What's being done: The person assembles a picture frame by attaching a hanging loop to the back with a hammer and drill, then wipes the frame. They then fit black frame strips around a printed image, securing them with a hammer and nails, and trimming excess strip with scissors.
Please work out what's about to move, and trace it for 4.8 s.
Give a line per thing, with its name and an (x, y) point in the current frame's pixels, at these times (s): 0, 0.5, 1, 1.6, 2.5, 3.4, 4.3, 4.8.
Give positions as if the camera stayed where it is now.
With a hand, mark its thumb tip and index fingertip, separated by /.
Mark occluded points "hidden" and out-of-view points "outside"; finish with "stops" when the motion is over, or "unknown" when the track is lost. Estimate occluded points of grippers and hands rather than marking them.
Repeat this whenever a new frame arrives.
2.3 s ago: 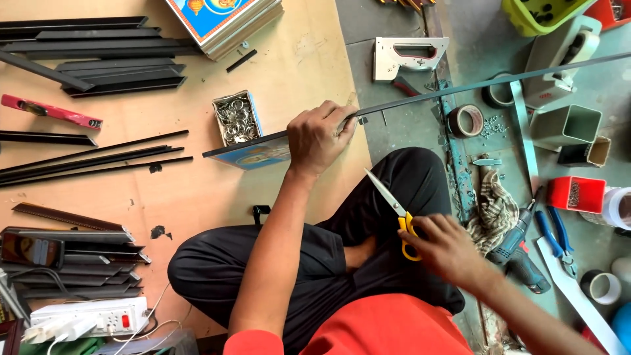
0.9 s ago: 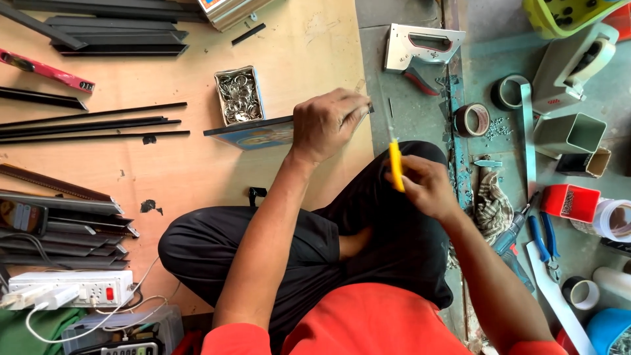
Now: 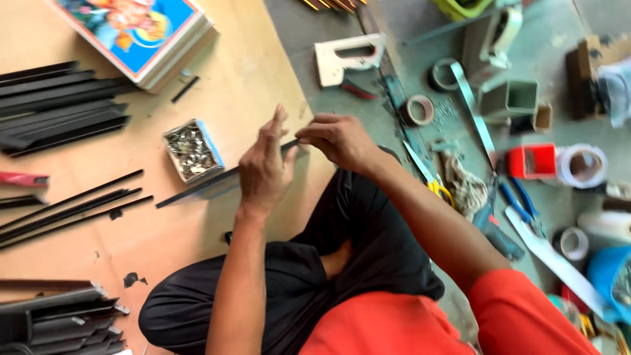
printed picture board: (225, 181) (244, 174) (243, 173) (236, 177) (235, 178) (232, 175) (246, 170) (244, 176)
wooden-handled hammer: (446, 153) (446, 153) (446, 153) (446, 153) (446, 153) (446, 153) (446, 153) (445, 183)
grey-green square container: (510, 100) (510, 100) (503, 122) (499, 125) (465, 133) stops
striped cloth rag: (463, 187) (463, 187) (463, 187) (463, 187) (463, 187) (463, 187) (446, 240) (433, 261)
left hand: (298, 152)/(281, 106) (237, 177)/(230, 169) (237, 173)/(232, 167) (233, 174)/(225, 171) (233, 173)/(226, 168) (239, 172)/(231, 167) (244, 172)/(236, 169) (244, 173)/(237, 172)
right hand: (304, 140)/(298, 131) (334, 138)/(319, 121) (506, 109)/(508, 111) (513, 115)/(517, 116) (280, 148)/(279, 140) (238, 170)/(228, 165) (458, 220)/(460, 210) (455, 180)/(473, 168)

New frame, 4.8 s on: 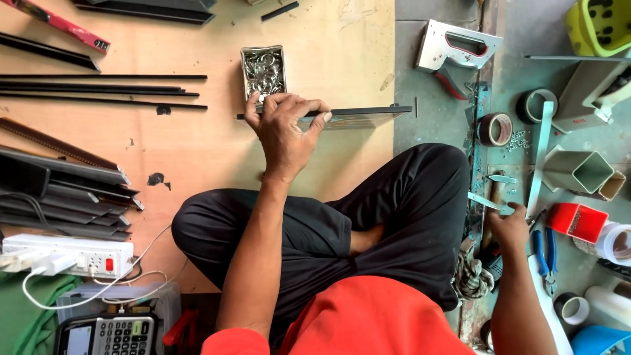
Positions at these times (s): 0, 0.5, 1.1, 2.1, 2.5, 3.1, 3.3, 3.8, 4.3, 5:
printed picture board: (330, 118) (331, 119) (323, 120) (322, 121) (332, 118) (316, 115) (320, 117) (314, 122) (284, 127) (296, 125)
long black frame strip: (578, 57) (578, 57) (578, 57) (578, 57) (578, 57) (604, 72) (591, 74) (516, 117) (417, 86) (415, 88)
wooden-handled hammer: (494, 209) (605, 215) (345, 120) (340, 121) (429, 91) (493, 139) stops
left hand: (331, 116)/(326, 111) (329, 115)/(325, 110) (323, 116)/(318, 113) (314, 114)/(317, 105) (324, 112)/(325, 104) (256, 114)/(255, 110) (252, 106)/(257, 109) (244, 92)/(254, 101) (210, 132)/(236, 68) (232, 107)/(228, 74)
right hand: (494, 210)/(516, 206) (583, 219)/(618, 217) (393, 150)/(387, 119) (387, 147)/(377, 119) (446, 114)/(450, 100) (541, 77)/(532, 67) (530, 57)/(533, 29) (394, 117)/(379, 96) (295, 113)/(286, 96) (309, 116)/(293, 107)

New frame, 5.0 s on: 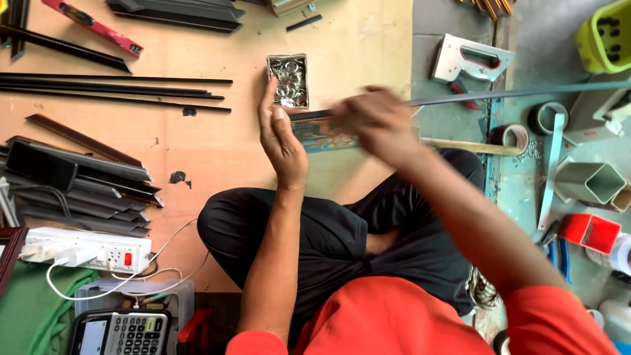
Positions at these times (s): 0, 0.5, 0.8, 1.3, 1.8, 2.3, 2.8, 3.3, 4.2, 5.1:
printed picture board: (335, 130) (374, 118) (392, 123) (383, 118) (360, 122) (359, 121) (358, 123) (354, 123) (374, 124) (369, 118)
yellow-handled scissors: (505, 220) (505, 220) (505, 220) (497, 194) (522, 209) (459, 196) (464, 202) (442, 153) (502, 191) (502, 191)
long black frame strip: (458, 98) (542, 96) (541, 103) (525, 96) (511, 97) (507, 96) (490, 88) (484, 98) (584, 105) (584, 105)
grey-green square container: (590, 182) (590, 182) (590, 182) (590, 182) (590, 182) (590, 182) (590, 182) (590, 182) (591, 186) (478, 98)
left hand: (277, 110)/(274, 80) (402, 91)/(433, 60) (445, 109)/(461, 98) (447, 107)/(454, 97) (441, 105)/(444, 97) (443, 105)/(445, 97) (443, 99)/(440, 92) (443, 101)/(440, 97) (437, 115)/(447, 105) (439, 107)/(433, 99)
right hand: (349, 121)/(336, 112) (444, 109)/(429, 95) (537, 137)/(555, 124) (485, 223)/(497, 200) (528, 214)/(530, 209) (461, 233)/(481, 223) (453, 232)/(447, 213) (440, 189)/(430, 165) (609, 181)/(605, 182) (471, 112)/(481, 108)

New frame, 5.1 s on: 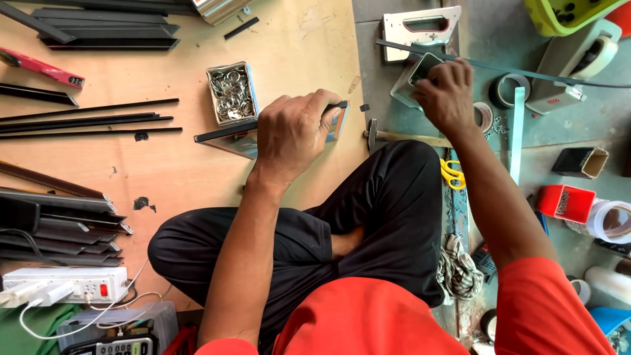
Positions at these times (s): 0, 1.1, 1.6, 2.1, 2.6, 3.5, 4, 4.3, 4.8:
printed picture board: (271, 133) (273, 127) (305, 119) (296, 124) (297, 127) (294, 126) (281, 130) (281, 132) (285, 128)
grey-green square container: (417, 81) (434, 95) (566, 113) (550, 142) stops
left hand: (342, 110)/(332, 103) (327, 105)/(320, 92) (317, 108)/(319, 97) (305, 109)/(297, 103) (293, 114)/(287, 103) (290, 114)/(277, 110) (282, 118)/(275, 109) (285, 117)/(277, 109) (291, 117)/(280, 116)
right hand: (412, 96)/(420, 91) (431, 122)/(426, 80) (537, 128)/(598, 113) (462, 116)/(461, 110) (424, 104)/(427, 100) (408, 86)/(412, 87) (287, 108)/(287, 104) (282, 115)/(281, 107) (309, 123)/(286, 109)

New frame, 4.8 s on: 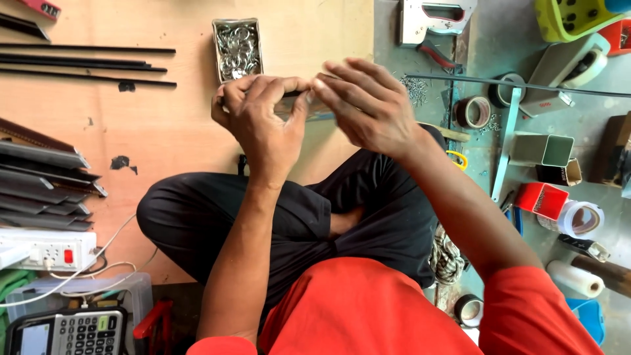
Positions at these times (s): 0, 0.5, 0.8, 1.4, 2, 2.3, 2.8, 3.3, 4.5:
printed picture board: (308, 104) (320, 102) (319, 101) (311, 101) (315, 108) (317, 103) (305, 89) (303, 106) (289, 105)
long black frame strip: (518, 85) (518, 85) (518, 85) (518, 85) (518, 85) (518, 85) (518, 85) (514, 80) (415, 80)
wooden-handled hammer: (444, 132) (408, 126) (428, 101) (368, 101) (384, 99) (464, 69) (478, 116) stops
left hand: (315, 92)/(304, 89) (316, 94)/(308, 93) (313, 93)/(305, 92) (316, 94)/(308, 91) (302, 98)/(308, 86) (312, 98)/(309, 90) (301, 66)/(284, 57) (226, 87)/(229, 98) (198, 92)/(187, 80)
right hand: (333, 102)/(314, 83) (422, 139)/(419, 124) (449, 121)/(445, 103) (420, 125)/(410, 98) (419, 120)/(401, 100) (470, 116)/(466, 100) (445, 103)/(463, 65) (400, 78)/(396, 60) (356, 88)/(348, 85)

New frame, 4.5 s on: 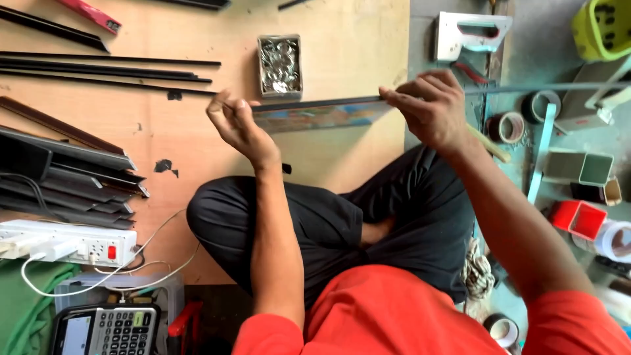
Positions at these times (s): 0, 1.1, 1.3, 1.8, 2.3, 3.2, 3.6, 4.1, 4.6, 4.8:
printed picture board: (320, 115) (323, 107) (319, 106) (318, 109) (316, 109) (322, 109) (318, 112) (318, 111) (314, 109) (308, 113)
yellow-handled scissors: hidden (484, 176) (494, 198) (425, 132) (434, 80) (436, 64) stops
long black frame strip: (444, 93) (484, 75) (471, 74) (455, 74) (523, 62) stops
left hand: (239, 102)/(229, 91) (410, 87)/(414, 78) (410, 86)/(411, 78) (410, 77)/(409, 77) (401, 86)/(406, 79) (370, 75)/(390, 33) (364, 76)/(383, 33) (361, 79)/(383, 32) (361, 75)/(380, 28) (359, 74)/(366, 21)
right hand: (387, 100)/(379, 97) (477, 192)/(488, 178) (500, 214)/(494, 202) (406, 160)/(400, 143) (430, 100)/(440, 92) (402, 96)/(400, 93) (420, 79)/(423, 79) (398, 93)/(402, 89) (422, 39)/(425, 41) (372, 42)/(374, 31)

